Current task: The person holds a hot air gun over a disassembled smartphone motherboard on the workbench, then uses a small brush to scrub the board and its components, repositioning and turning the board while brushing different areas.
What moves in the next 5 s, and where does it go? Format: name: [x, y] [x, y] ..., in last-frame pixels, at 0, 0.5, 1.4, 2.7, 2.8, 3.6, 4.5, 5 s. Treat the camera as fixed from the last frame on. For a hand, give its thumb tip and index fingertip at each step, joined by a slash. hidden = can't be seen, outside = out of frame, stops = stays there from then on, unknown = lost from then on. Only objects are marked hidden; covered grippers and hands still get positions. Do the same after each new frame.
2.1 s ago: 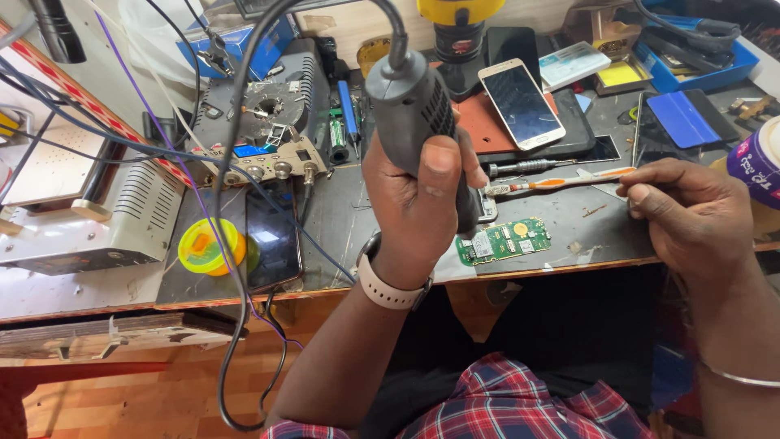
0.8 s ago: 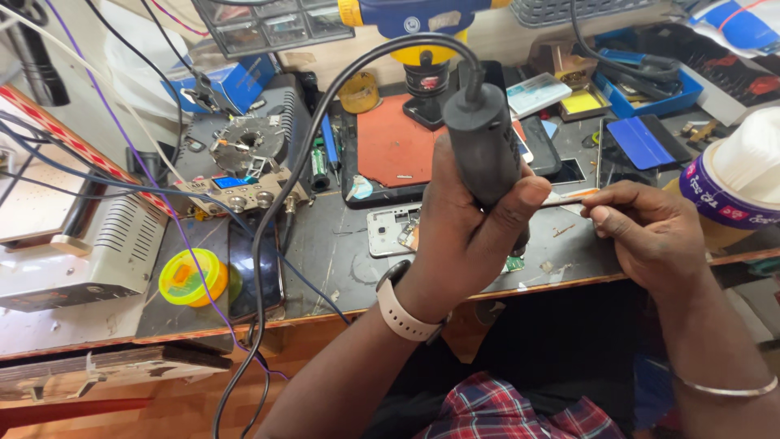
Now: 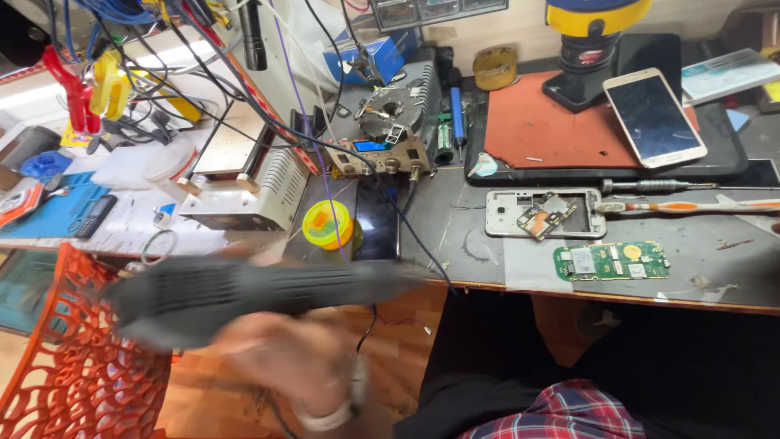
black hot air gun: [250, 296] [254, 205] [286, 144] [310, 141] [309, 139] [312, 150] stops
left hand: [238, 303]/[235, 278] [217, 238]/[225, 222] [265, 150]/[272, 149] [311, 176]/[292, 168] [309, 177]/[291, 171] [437, 193]/[420, 155] [473, 322]/[450, 314] [594, 266]/[572, 240]

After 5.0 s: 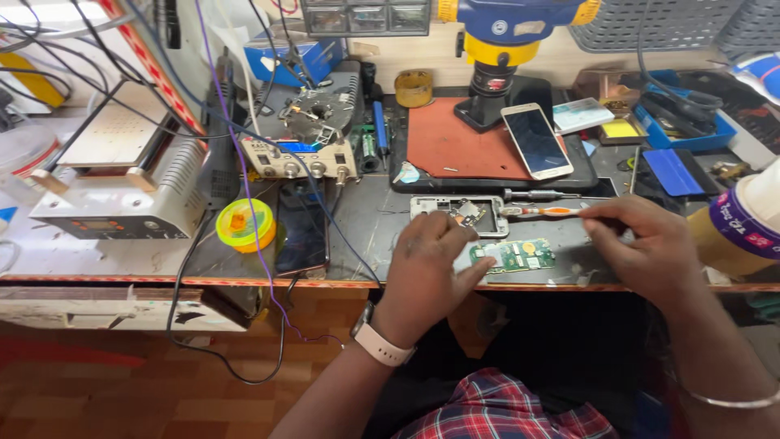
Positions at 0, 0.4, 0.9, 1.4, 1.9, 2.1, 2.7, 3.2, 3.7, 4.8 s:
orange and white toothbrush: [556, 212] [544, 212] [578, 217] [566, 225] [572, 219] [572, 215] [557, 224] [576, 211] [568, 231] [563, 236]
green circuit board: [513, 255] [513, 259] [509, 263] [507, 263] [508, 262] [510, 265] [509, 267] [508, 260] [507, 262] [510, 276]
left hand: [489, 263]/[472, 242] [483, 262]/[464, 233] [483, 278]/[472, 249] [479, 272]/[471, 251] [478, 271]/[471, 247] [469, 267]/[472, 245] [469, 265]/[471, 247] [472, 277]/[471, 251] [453, 281]/[459, 243] [473, 272]/[479, 252]
right hand: [589, 228]/[588, 214] [542, 220]/[534, 205] [567, 238]/[548, 227] [556, 250]/[539, 249] [565, 240]/[548, 236] [568, 241]/[551, 236] [558, 255]/[538, 257] [569, 231]/[553, 223] [564, 244]/[547, 229] [563, 264]/[541, 263]

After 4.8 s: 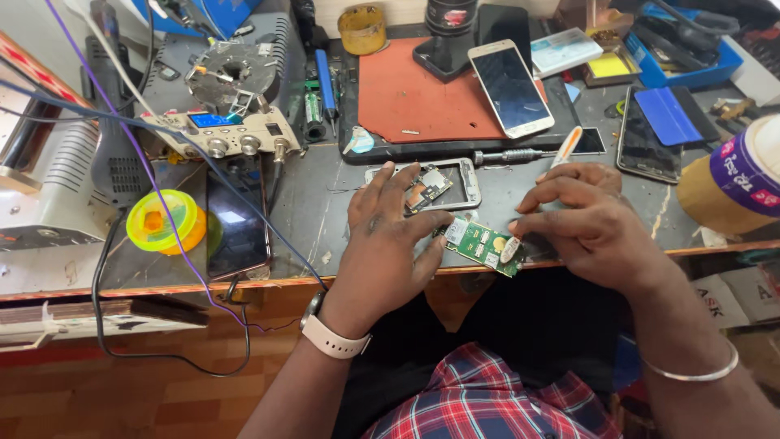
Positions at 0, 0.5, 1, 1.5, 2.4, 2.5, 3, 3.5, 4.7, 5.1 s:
orange and white toothbrush: [541, 195] [535, 202] [538, 196] [545, 233] [521, 248] [510, 250] [499, 245] [495, 249] [491, 249] [497, 264]
green circuit board: [483, 245] [484, 233] [477, 229] [478, 226] [477, 226] [477, 226] [482, 226] [482, 229] [485, 234] [488, 235]
left hand: [441, 244]/[446, 222] [443, 241]/[443, 216] [449, 257]/[432, 230] [449, 272]/[444, 243] [466, 272]/[451, 221] [471, 275]/[451, 225] [457, 266]/[450, 226] stops
right hand: [540, 227]/[516, 228] [534, 244]/[510, 241] [546, 204]/[530, 195] [532, 243]/[507, 212] [525, 266]/[512, 233] [523, 277]/[506, 238] [516, 291]/[493, 226] [509, 300]/[486, 232] [516, 312]/[493, 241] [527, 323]/[501, 256]

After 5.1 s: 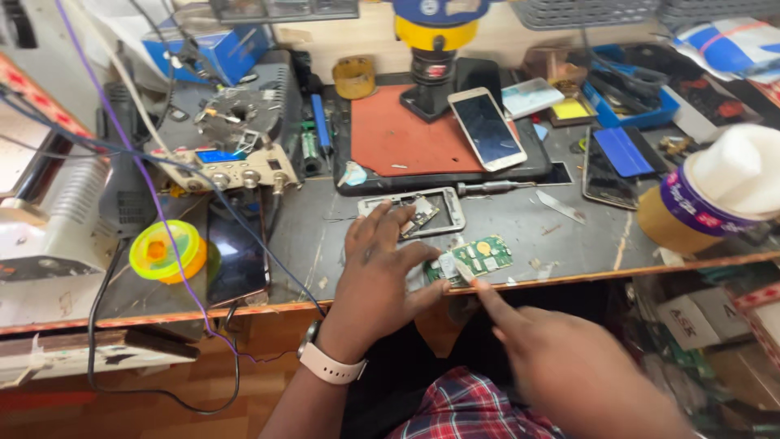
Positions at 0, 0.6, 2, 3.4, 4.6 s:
orange and white toothbrush: [480, 289] hidden [501, 298] [464, 298] [505, 289]
right hand: [511, 345]/[484, 281] [498, 355]/[472, 290] [520, 344]/[489, 281] [478, 350]/[457, 286] [518, 346]/[501, 284]

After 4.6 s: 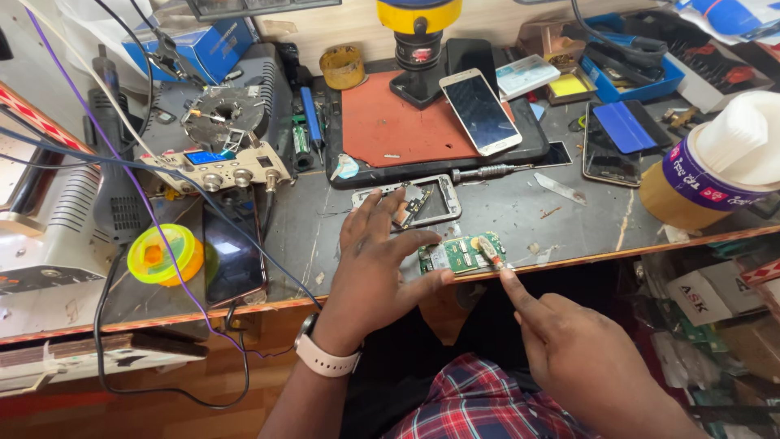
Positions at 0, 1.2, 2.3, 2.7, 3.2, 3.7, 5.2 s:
orange and white toothbrush: [506, 273] [497, 273] [481, 263] [478, 271] [490, 275] [488, 291] [516, 259]
green circuit board: [462, 255] [463, 254] [462, 248] [466, 240] [460, 248] [456, 248] [475, 246]
left hand: [447, 280]/[433, 242] [446, 277]/[428, 250] [445, 273]/[428, 245] [449, 282]/[437, 243] [453, 298]/[439, 248] [453, 296]/[444, 251] [484, 294]/[468, 256]
right hand: [521, 330]/[501, 269] [512, 317]/[493, 257] [505, 321]/[472, 265] [505, 317]/[479, 258] [510, 328]/[481, 266] [503, 341]/[487, 277] [526, 317]/[511, 259]

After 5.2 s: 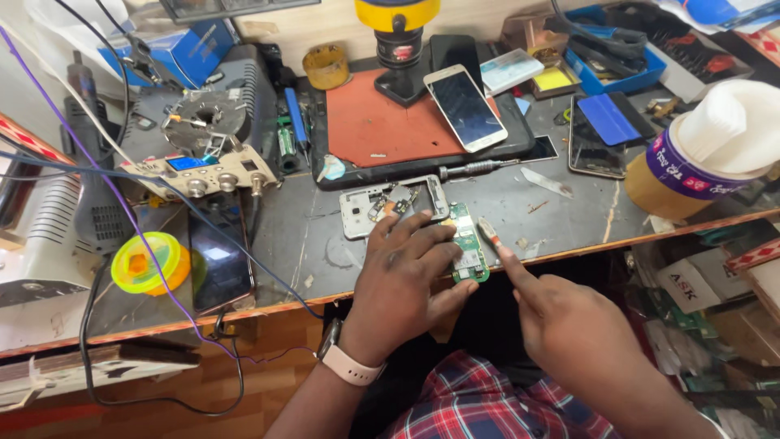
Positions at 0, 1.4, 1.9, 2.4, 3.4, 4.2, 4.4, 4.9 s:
orange and white toothbrush: [505, 254] [500, 255] [509, 281] [501, 270] [491, 257] [511, 277] [513, 274] [496, 259]
green circuit board: [464, 243] [462, 240] [467, 241] [464, 243] [461, 243] [456, 257] [455, 252] [454, 245]
opened white phone frame: [394, 205] [351, 215] stops
left hand: [474, 290]/[457, 253] [382, 234]/[384, 230] [482, 292]/[447, 232] [480, 292]/[446, 234] [471, 288]/[437, 217] [449, 271]/[437, 232] [460, 268]/[439, 233] [462, 267]/[437, 242]
right hand: [516, 312]/[500, 254] [518, 306]/[496, 251] [530, 327]/[506, 270] [517, 319]/[493, 262] [509, 304]/[486, 247] [530, 325]/[514, 261] [528, 324]/[512, 260] [510, 308]/[491, 245]

